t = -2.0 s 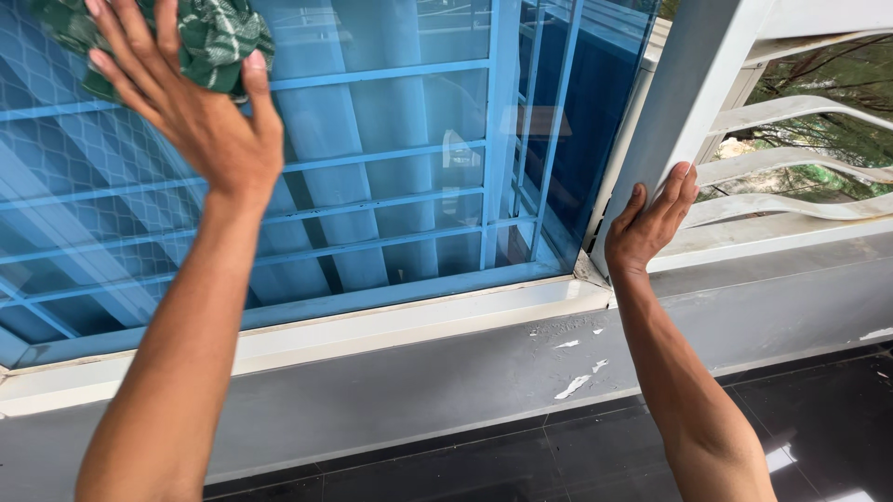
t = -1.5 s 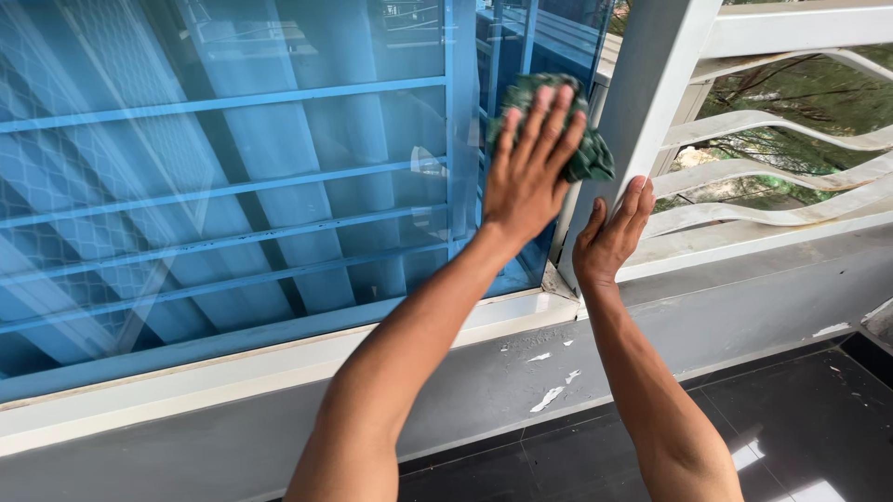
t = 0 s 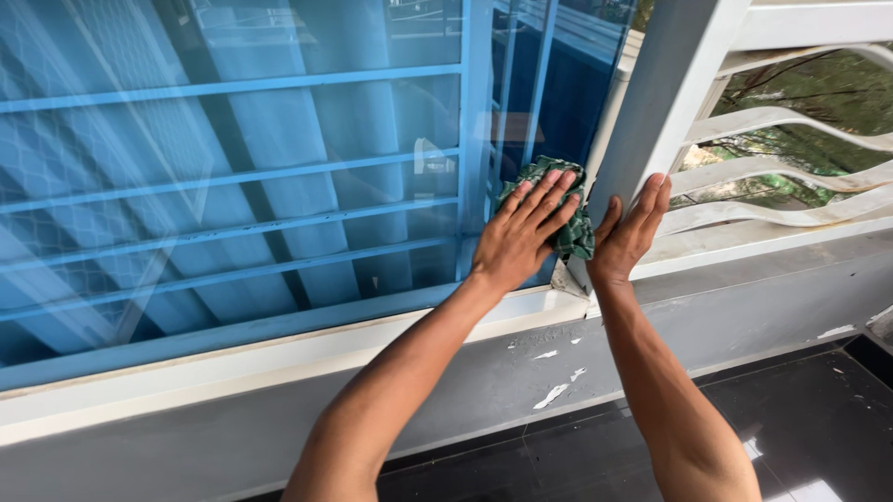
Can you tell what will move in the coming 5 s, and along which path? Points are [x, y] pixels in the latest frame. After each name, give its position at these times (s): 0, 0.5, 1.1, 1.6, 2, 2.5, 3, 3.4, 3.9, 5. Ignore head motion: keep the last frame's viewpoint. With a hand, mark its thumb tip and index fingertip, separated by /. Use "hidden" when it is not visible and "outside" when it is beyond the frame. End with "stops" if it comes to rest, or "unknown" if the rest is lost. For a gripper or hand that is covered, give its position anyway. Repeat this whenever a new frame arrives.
green plaid cloth: [550, 206] [262, 280] [554, 250] [371, 293] [453, 277] [511, 270] [295, 317] [499, 274] [498, 282] [509, 243]
left hand: [555, 243]/[577, 191] [312, 291]/[296, 251] [547, 267]/[573, 243] [378, 316]/[405, 283] [449, 293]/[481, 271] [497, 286]/[526, 269] [316, 360]/[332, 315] [500, 306]/[515, 277] [485, 314]/[506, 294] [507, 278]/[532, 239]

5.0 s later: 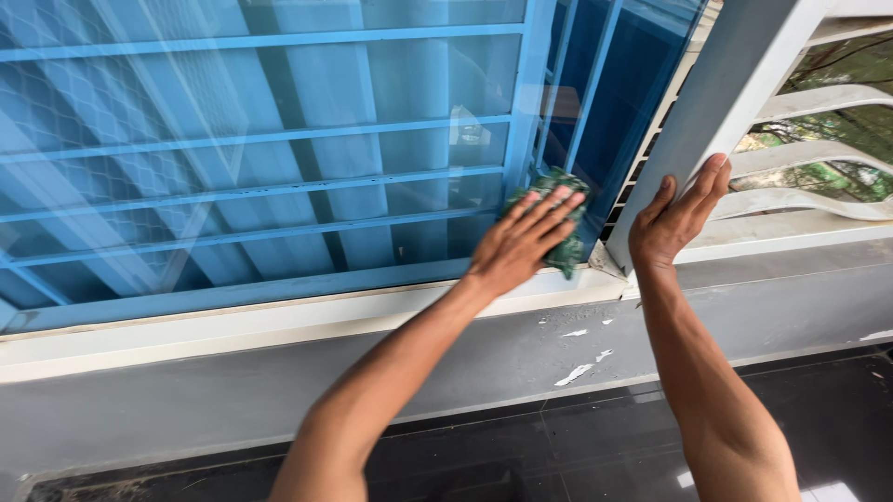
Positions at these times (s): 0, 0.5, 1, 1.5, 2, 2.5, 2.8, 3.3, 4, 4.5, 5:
green plaid cloth: [550, 219] [353, 189] [605, 175] [239, 148] [571, 116] [429, 90] [226, 98] [661, 48] [198, 43] outside outside
left hand: [545, 255]/[575, 217] [409, 210]/[384, 173] [603, 221]/[628, 178] [325, 171]/[292, 136] [605, 166]/[607, 100] [483, 146]/[455, 88] [321, 123]/[272, 80] [668, 107]/[698, 44] [299, 62]/[246, 21] [669, 42]/outside [608, 41]/outside

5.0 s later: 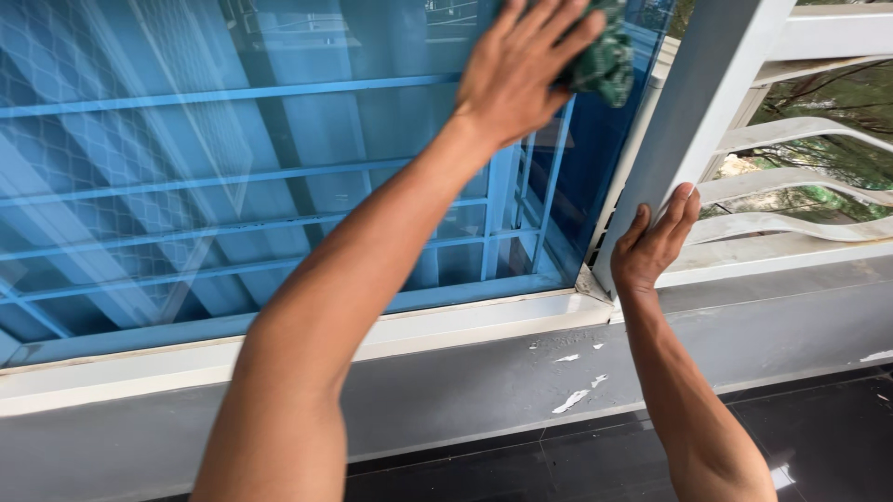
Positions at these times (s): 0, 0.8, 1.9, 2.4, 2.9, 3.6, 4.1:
green plaid cloth: [575, 39] [493, 44] [330, 53] [387, 93] [633, 100] [300, 163] [609, 159]
left hand: [576, 87]/[600, 7] [517, 97]/[512, 29] [367, 110]/[352, 33] [440, 136]/[413, 75] [625, 151]/[650, 101] [362, 199]/[335, 150] [608, 200]/[633, 150]

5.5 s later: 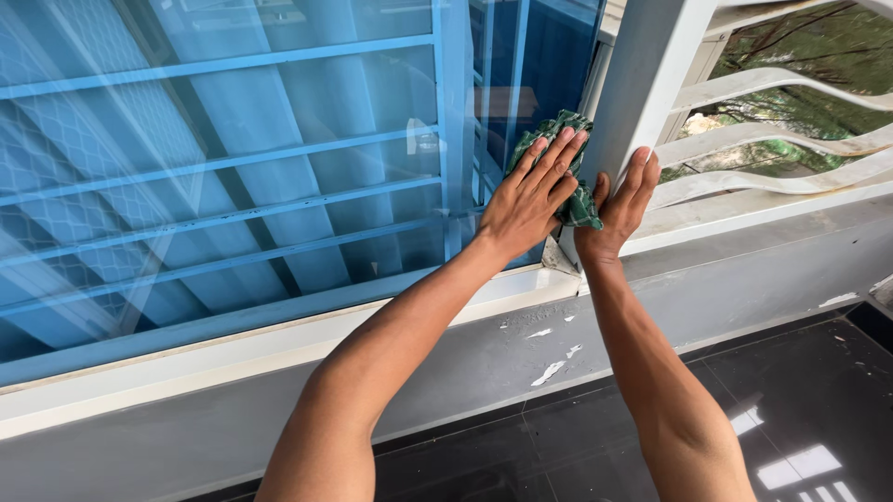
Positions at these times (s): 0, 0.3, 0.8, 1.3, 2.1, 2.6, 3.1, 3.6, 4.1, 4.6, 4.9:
green plaid cloth: [558, 166] [441, 185] [344, 223] [556, 197] [265, 265] [546, 220] [363, 269] [419, 258] [540, 248] [285, 310] [393, 267]
left hand: [556, 206]/[556, 182] [446, 221]/[461, 184] [382, 245]/[374, 208] [548, 217]/[561, 202] [285, 294]/[304, 257] [535, 241]/[559, 226] [355, 288]/[387, 265] [409, 278]/[439, 260] [526, 267]/[547, 259] [295, 336]/[321, 304] [387, 283]/[417, 268]

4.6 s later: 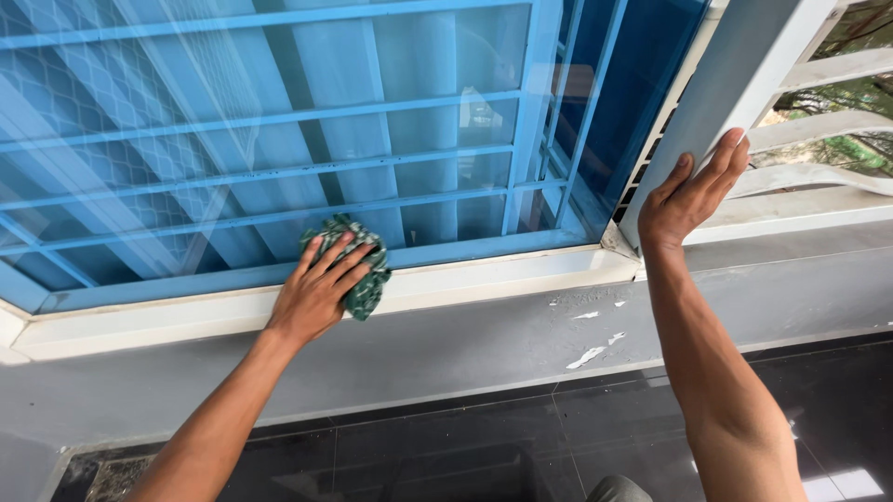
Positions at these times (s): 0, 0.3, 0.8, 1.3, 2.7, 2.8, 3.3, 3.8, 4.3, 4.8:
green plaid cloth: [347, 262] [452, 231] [586, 192] [315, 202] [350, 160] [442, 144] [648, 123] [279, 106] [664, 71] [486, 60]
left hand: [354, 288]/[382, 260] [444, 247]/[476, 235] [558, 205]/[612, 184] [370, 233]/[343, 177] [407, 188]/[380, 134] [477, 183]/[472, 127] [618, 162]/[664, 125] [361, 143]/[314, 81] [645, 116]/[691, 68] [505, 128]/[521, 51]

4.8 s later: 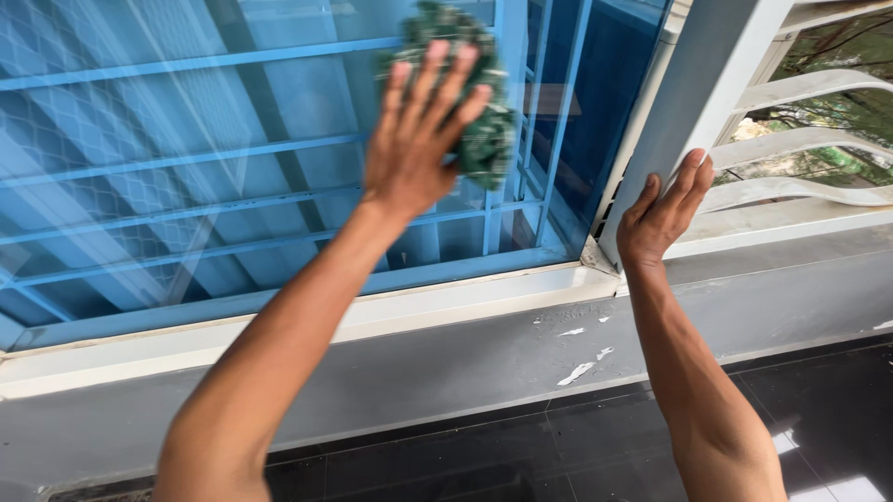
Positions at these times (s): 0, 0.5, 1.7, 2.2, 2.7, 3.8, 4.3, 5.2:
green plaid cloth: [451, 93] [308, 96] [331, 5] [646, 24] [551, 28] [375, 152] [385, 279] [339, 239]
left hand: [475, 157]/[482, 86] [384, 136]/[343, 77] [414, 58]/outside [641, 79]/outside [527, 55]/[529, 9] [392, 207]/[414, 152] [366, 294]/[401, 278] [344, 275]/[366, 233]

